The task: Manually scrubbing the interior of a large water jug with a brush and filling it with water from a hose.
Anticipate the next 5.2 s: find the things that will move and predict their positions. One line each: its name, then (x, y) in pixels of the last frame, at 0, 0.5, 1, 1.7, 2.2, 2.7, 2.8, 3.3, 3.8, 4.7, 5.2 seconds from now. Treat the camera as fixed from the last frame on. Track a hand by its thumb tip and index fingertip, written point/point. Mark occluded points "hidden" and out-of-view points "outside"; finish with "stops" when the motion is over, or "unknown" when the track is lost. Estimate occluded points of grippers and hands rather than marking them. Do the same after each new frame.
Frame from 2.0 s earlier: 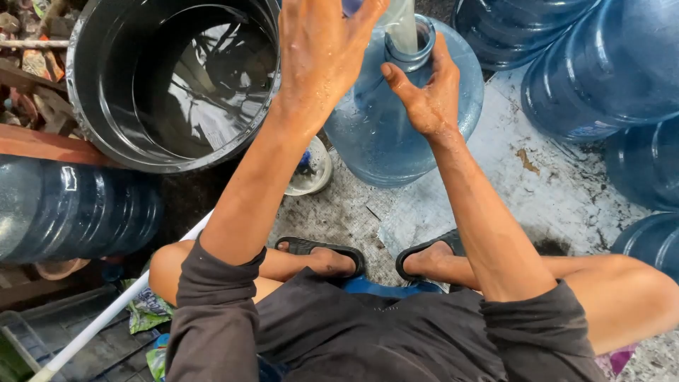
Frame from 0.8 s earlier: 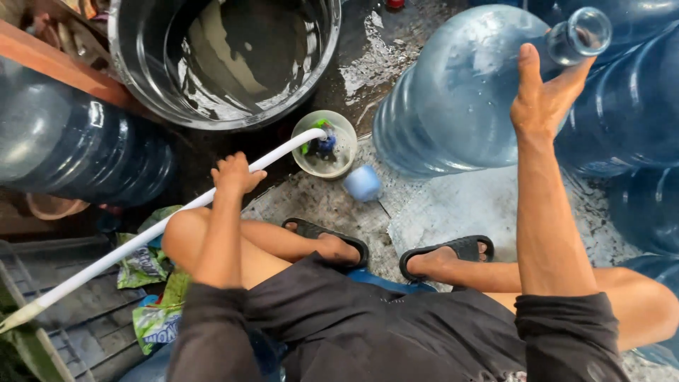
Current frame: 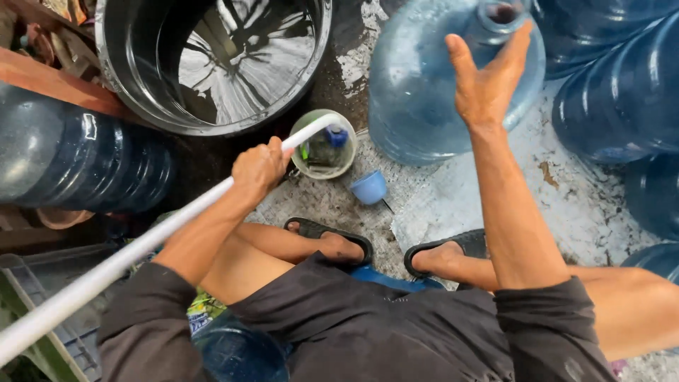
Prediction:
large blue water jug: (446, 83) (442, 82) (448, 74) (455, 83) (454, 83) (454, 83) (454, 83) (454, 83) (446, 106) (453, 82) (460, 91)
long white-handled brush with blue head: (186, 215) (183, 209) (180, 193) (239, 76) (209, 19) (235, 27) (222, 39) (203, 94) (235, 124) (388, 219) (396, 239)
left hand: (294, 154)/(273, 158) (289, 151)/(265, 155) (278, 146)/(256, 156) (315, 36)/(251, 51) outside (350, 12)/(283, 20) (348, 28)/(286, 35) (369, 70)/(330, 56) (259, 133)/(213, 128) (382, 224)/(385, 254) (384, 248)/(378, 277)
right hand: (453, 41)/(526, 18) (441, 40)/(504, 2) (443, 42)/(508, 13) (450, 51)/(498, 8) unknown

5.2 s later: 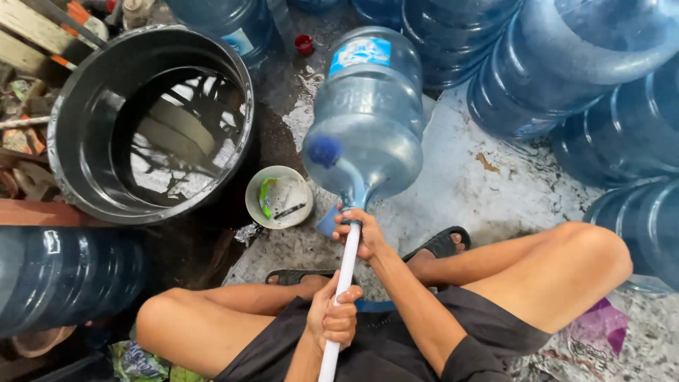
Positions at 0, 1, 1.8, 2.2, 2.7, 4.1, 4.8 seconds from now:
large blue water jug: (365, 119) (360, 120) (349, 114) (351, 114) (352, 111) (350, 107) (346, 108)
long white-handled brush with blue head: (348, 260) (344, 254) (337, 253) (333, 254) (343, 248) stops
left hand: (340, 272)/(338, 300) (354, 276)/(346, 291) (347, 288)/(335, 299) (344, 282)/(341, 289) (348, 278)/(340, 290) (341, 270)/(332, 274) (352, 271)/(347, 275)
right hand: (344, 214)/(340, 208) (335, 220)/(336, 217) (324, 212)/(326, 215) (326, 215)/(329, 218) (331, 210)/(332, 217) (329, 201)/(330, 202) (332, 194)/(333, 203)

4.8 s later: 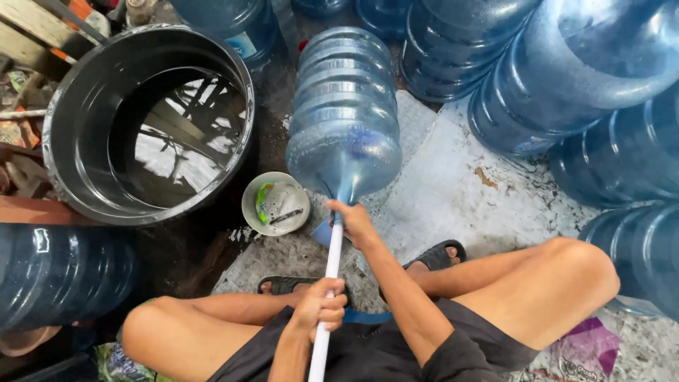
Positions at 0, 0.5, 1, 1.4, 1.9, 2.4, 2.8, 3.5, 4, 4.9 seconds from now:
left hand: (345, 281)/(340, 284) (338, 269)/(334, 278) (340, 272)/(334, 281) (348, 267)/(342, 275) (336, 287)/(331, 295) (339, 285)/(334, 290) (328, 312)/(334, 325) (346, 287)/(339, 286) (340, 287)/(333, 287) (337, 291)/(332, 284)
right hand: (328, 202)/(328, 211) (323, 201)/(325, 205) (321, 203)/(331, 213) (332, 193)/(324, 198) (321, 202)/(324, 204) (318, 202)/(323, 205) (320, 199)/(321, 202) (336, 204)/(336, 208) (331, 203)/(331, 208) (332, 212)/(330, 212)

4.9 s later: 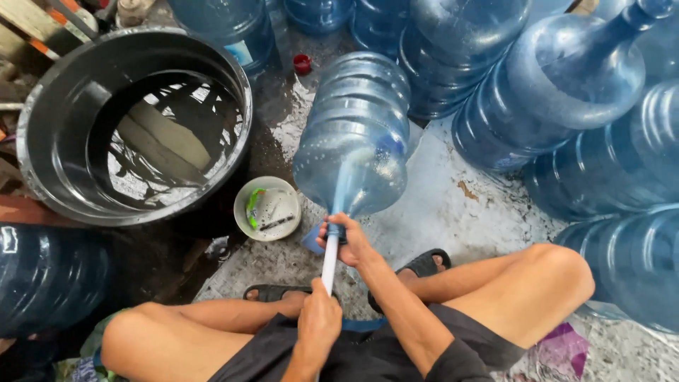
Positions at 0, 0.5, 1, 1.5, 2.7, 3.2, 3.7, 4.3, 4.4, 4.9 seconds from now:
large blue water jug: (353, 136) (358, 140) (351, 142) (356, 143) (362, 142) (366, 146) (363, 141) (373, 151) (365, 154) (368, 147)
long white-handled brush with blue head: (331, 255) (335, 251) (334, 251) (333, 255) (343, 245) (341, 247) (343, 246) (345, 252) (344, 261) (343, 253)
left hand: (334, 301)/(329, 295) (341, 278)/(332, 275) (345, 277)/(330, 262) (339, 283)/(329, 278) (345, 280)/(336, 272) (337, 284)/(332, 276) (344, 291)/(344, 278) (341, 282)/(344, 278) (347, 296)/(348, 289) (351, 297)/(341, 287)
right hand: (331, 222)/(329, 222) (329, 225)/(327, 227) (324, 224)/(324, 229) (325, 229)/(328, 231) (337, 226)/(332, 226) (340, 230)/(331, 230) (344, 231)/(333, 224) (342, 232)/(339, 229) (342, 238)/(335, 232) (344, 227)/(333, 220)

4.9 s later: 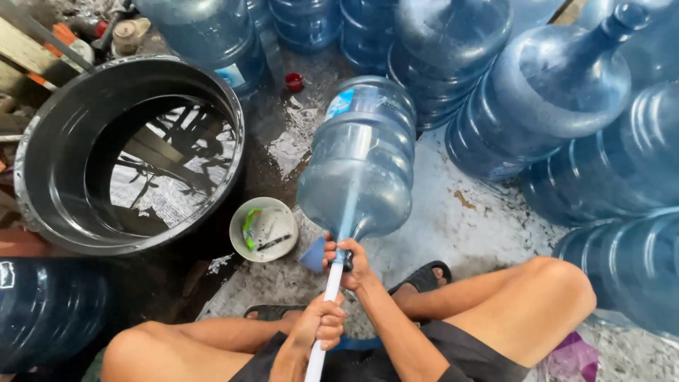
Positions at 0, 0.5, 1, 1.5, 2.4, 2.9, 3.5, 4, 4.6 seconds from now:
large blue water jug: (358, 161) (353, 153) (354, 152) (345, 157) (358, 164) (357, 166) (359, 165) (345, 164) (347, 152)
long white-handled brush with blue head: (336, 271) (334, 274) (331, 273) (331, 279) (341, 289) (335, 288) (335, 287) (279, 261) (178, 197)
left hand: (345, 316)/(335, 306) (331, 340)/(324, 330) (337, 344)/(329, 338) (327, 365)/(319, 358) (335, 330)/(334, 347) (341, 331)/(337, 336) (333, 353)/(332, 352) (271, 314)/(251, 293) (57, 276)/(44, 271)
right hand: (337, 244)/(326, 236) (339, 235)/(325, 227) (346, 239)/(327, 229) (323, 241)/(320, 245) (345, 253)/(335, 246) (342, 253)/(332, 247) (338, 255)/(329, 251) (315, 195)/(304, 206) (360, 120)/(326, 129)

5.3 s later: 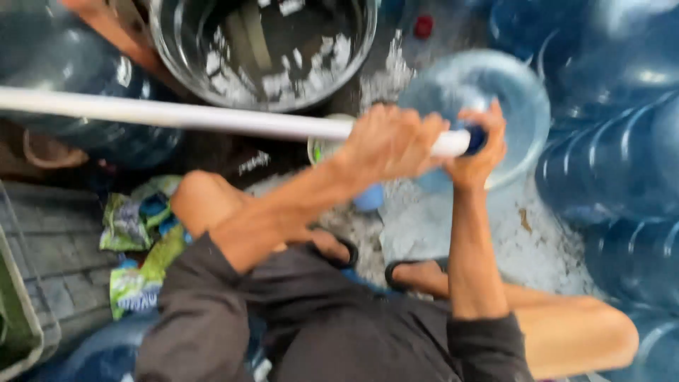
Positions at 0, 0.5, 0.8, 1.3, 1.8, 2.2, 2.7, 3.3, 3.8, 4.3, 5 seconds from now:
large blue water jug: (474, 119) (454, 119) (509, 96) (506, 145) (537, 135) (531, 123) (489, 104) (486, 99) (479, 104) (482, 111) (502, 137)
long white-handled brush with blue head: (233, 121) outside (178, 64) (194, 164) (215, 153) stops
dark scrubbing sponge: (337, 168) (337, 168) (337, 168) (337, 168) (337, 168) (346, 166) (346, 151) (346, 166) (358, 144) (448, 47) (472, 86)
left hand: (442, 160)/(415, 142) (432, 149)/(392, 136) (372, 67)/(303, 61) (333, 154)/(317, 147) (341, 176)/(341, 167) (345, 180)/(337, 172) (348, 161)/(340, 149) (345, 181)/(344, 166) (360, 149)/(346, 131) (448, 80)/(448, 38) (478, 116)/(478, 72)
right hand: (435, 130)/(460, 124) (405, 140)/(438, 107) (515, 71)/(540, 70) (578, 137)/(578, 138) (626, 128)/(646, 131) (620, 109)/(643, 111) (497, 60)/(527, 57) (488, 67)/(516, 64) (488, 67)/(521, 56) (506, 97)/(527, 92) (562, 148)/(580, 150)

